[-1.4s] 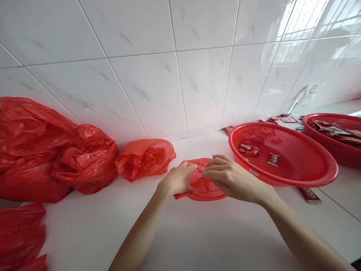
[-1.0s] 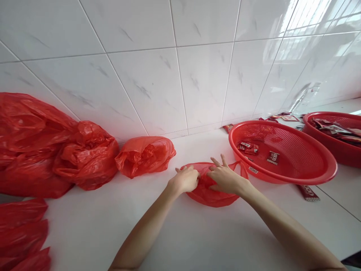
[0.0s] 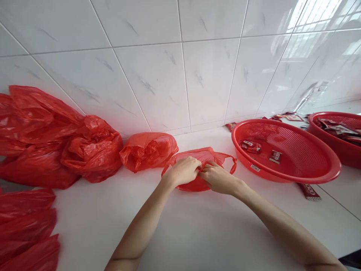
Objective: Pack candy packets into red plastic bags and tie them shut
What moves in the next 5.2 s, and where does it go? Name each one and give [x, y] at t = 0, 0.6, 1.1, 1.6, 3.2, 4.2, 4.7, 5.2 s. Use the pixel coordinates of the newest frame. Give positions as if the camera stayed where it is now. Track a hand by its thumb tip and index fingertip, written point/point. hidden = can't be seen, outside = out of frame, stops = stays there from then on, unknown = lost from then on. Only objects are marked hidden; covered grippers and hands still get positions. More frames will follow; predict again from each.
red plastic bag: [199, 167] [200, 173] [202, 167] [201, 177] [209, 179] [215, 188] stops
left hand: [192, 170]/[196, 177] [179, 182]/[183, 178] [194, 172]/[196, 175] unknown
right hand: [208, 177]/[204, 182] [224, 182]/[224, 186] [209, 170]/[207, 169] [223, 181]/[214, 175] [232, 179]/[222, 175] unknown

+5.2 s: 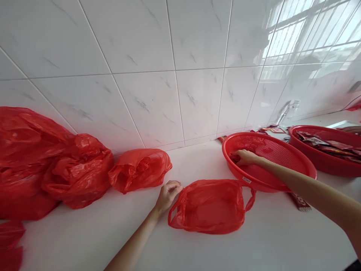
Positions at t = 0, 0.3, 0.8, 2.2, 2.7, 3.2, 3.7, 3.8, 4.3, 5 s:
red candy packet with gold pattern: hidden hidden hidden hidden [217, 199] [216, 200] [211, 198] [211, 197] [210, 189] [209, 188]
left hand: [181, 186]/[182, 193] [182, 187]/[182, 193] [183, 188]/[183, 194] [191, 212]/[194, 195] [202, 203]/[211, 193] [202, 199]/[207, 187] [205, 194]/[201, 202] [205, 193]/[200, 202] [208, 198]/[208, 204] [206, 195]/[204, 205]
right hand: [237, 165]/[233, 163] [236, 155]/[237, 154] [237, 168]/[232, 166] [211, 202]/[207, 206] [214, 201]/[213, 197] [215, 190]/[218, 188] [216, 188]/[219, 195] [217, 187]/[221, 196] [221, 183]/[220, 191] [216, 191]/[220, 198]

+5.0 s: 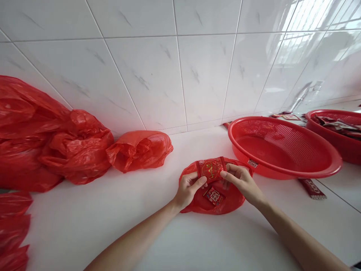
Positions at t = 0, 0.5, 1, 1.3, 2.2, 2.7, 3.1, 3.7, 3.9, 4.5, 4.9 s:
red candy packet with gold pattern: [210, 170] [213, 172] [215, 179] [214, 178] [214, 183] [205, 194] [206, 194] [208, 199] [208, 199] [204, 203] [204, 203]
dark red candy packet with white label: hidden hidden hidden hidden hidden [214, 177] [214, 177] [215, 175] [216, 170] [215, 174] [214, 173]
dark red COCO candy packet: [227, 164] [227, 164] [227, 164] [227, 164] [227, 164] [227, 170] [229, 166] [224, 181] hidden hidden hidden
left hand: [208, 176]/[205, 187] [209, 180]/[216, 179] [215, 185]/[219, 180] [211, 182]/[215, 179] [208, 176]/[207, 186] [202, 180]/[202, 188] [204, 179]/[202, 188] [208, 178]/[202, 190] [208, 177]/[201, 190] [207, 174]/[210, 175] [208, 176]/[211, 178]
right hand: [219, 173]/[222, 180] [219, 177]/[220, 184] [216, 184]/[214, 181] [217, 182]/[213, 180] [219, 172]/[220, 181] [230, 177]/[223, 168] [230, 167]/[223, 166] [216, 180]/[213, 172] [217, 170]/[218, 177] [215, 171]/[216, 179] [216, 174]/[215, 173]

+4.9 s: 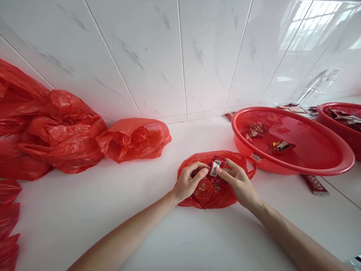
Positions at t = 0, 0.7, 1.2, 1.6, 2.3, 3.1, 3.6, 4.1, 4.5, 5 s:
dark red candy packet with white label: [215, 167] [215, 175] [212, 176] [211, 177] [215, 171] [215, 171] [216, 172] [213, 169] [212, 171] [213, 175]
left hand: [208, 169]/[210, 171] [209, 173]/[206, 182] [209, 174]/[209, 181] [209, 174]/[202, 186] [211, 176]/[209, 184] [210, 175]/[206, 185] [211, 177]/[210, 185] [210, 174]/[206, 185] [212, 177]/[214, 180] [214, 181]/[212, 177]
right hand: [217, 167]/[215, 167] [216, 166]/[223, 178] [214, 171]/[218, 181] [214, 173]/[219, 184] [213, 176]/[214, 181] [211, 181]/[211, 179] [211, 178]/[213, 182] [214, 172]/[216, 182] [212, 174]/[214, 184] [213, 174]/[213, 173]

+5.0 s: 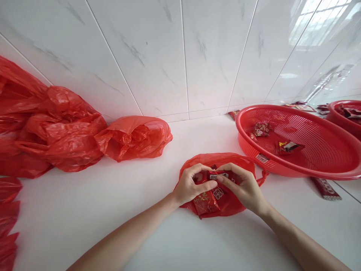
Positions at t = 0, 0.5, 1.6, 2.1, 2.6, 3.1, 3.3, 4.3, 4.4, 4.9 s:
red candy packet with gold pattern: [205, 203] [205, 203] [192, 168] [194, 162] stops
dark red candy packet with white label: [216, 176] [215, 176] [238, 198] [233, 202] [234, 207] [233, 204] [228, 192] [203, 169] stops
red candy packet with white emblem and gold ends: [218, 193] [218, 193] [218, 193] [218, 193] [204, 189] [201, 183] [206, 175] [206, 181] [206, 181] [206, 177]
left hand: [216, 183]/[214, 178] [214, 179]/[215, 174] [191, 148]/[191, 157] [203, 181]/[207, 157] [205, 186]/[214, 181] [205, 182]/[204, 182] [205, 168]/[202, 169] [206, 187]/[208, 180] [207, 186]/[208, 181] [205, 181]/[199, 186]
right hand: [216, 176]/[216, 174] [215, 177]/[215, 178] [231, 185]/[239, 193] [229, 189]/[234, 196] [229, 194]/[234, 200] [226, 191]/[236, 196] [222, 178]/[230, 187] [214, 176]/[215, 179] [211, 179]/[218, 189] [212, 178]/[219, 189]

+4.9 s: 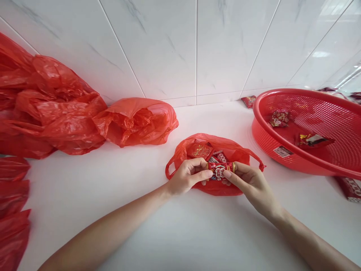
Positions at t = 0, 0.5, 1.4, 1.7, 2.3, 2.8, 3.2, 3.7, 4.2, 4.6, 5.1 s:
red candy packet with white emblem and gold ends: [220, 171] [219, 175] [220, 172] [220, 171] [220, 170] [220, 170] [219, 168] [219, 169] [219, 170] [219, 178] [218, 180]
left hand: [214, 173]/[207, 177] [214, 176]/[204, 179] [215, 176]/[206, 183] [215, 173]/[216, 179] [216, 177]/[202, 184] [215, 175]/[207, 185] [214, 173]/[207, 184] [212, 169]/[204, 180] [212, 169]/[203, 181] [218, 170]/[211, 185] [217, 170]/[205, 188]
right hand: [224, 171]/[229, 182] [220, 175]/[227, 187] [223, 173]/[225, 184] [223, 172]/[222, 181] [223, 170]/[224, 182] [223, 170]/[224, 182] [223, 174]/[222, 181] [222, 173]/[223, 183] [224, 175]/[222, 181] [225, 183]/[219, 187] [227, 181]/[219, 189]

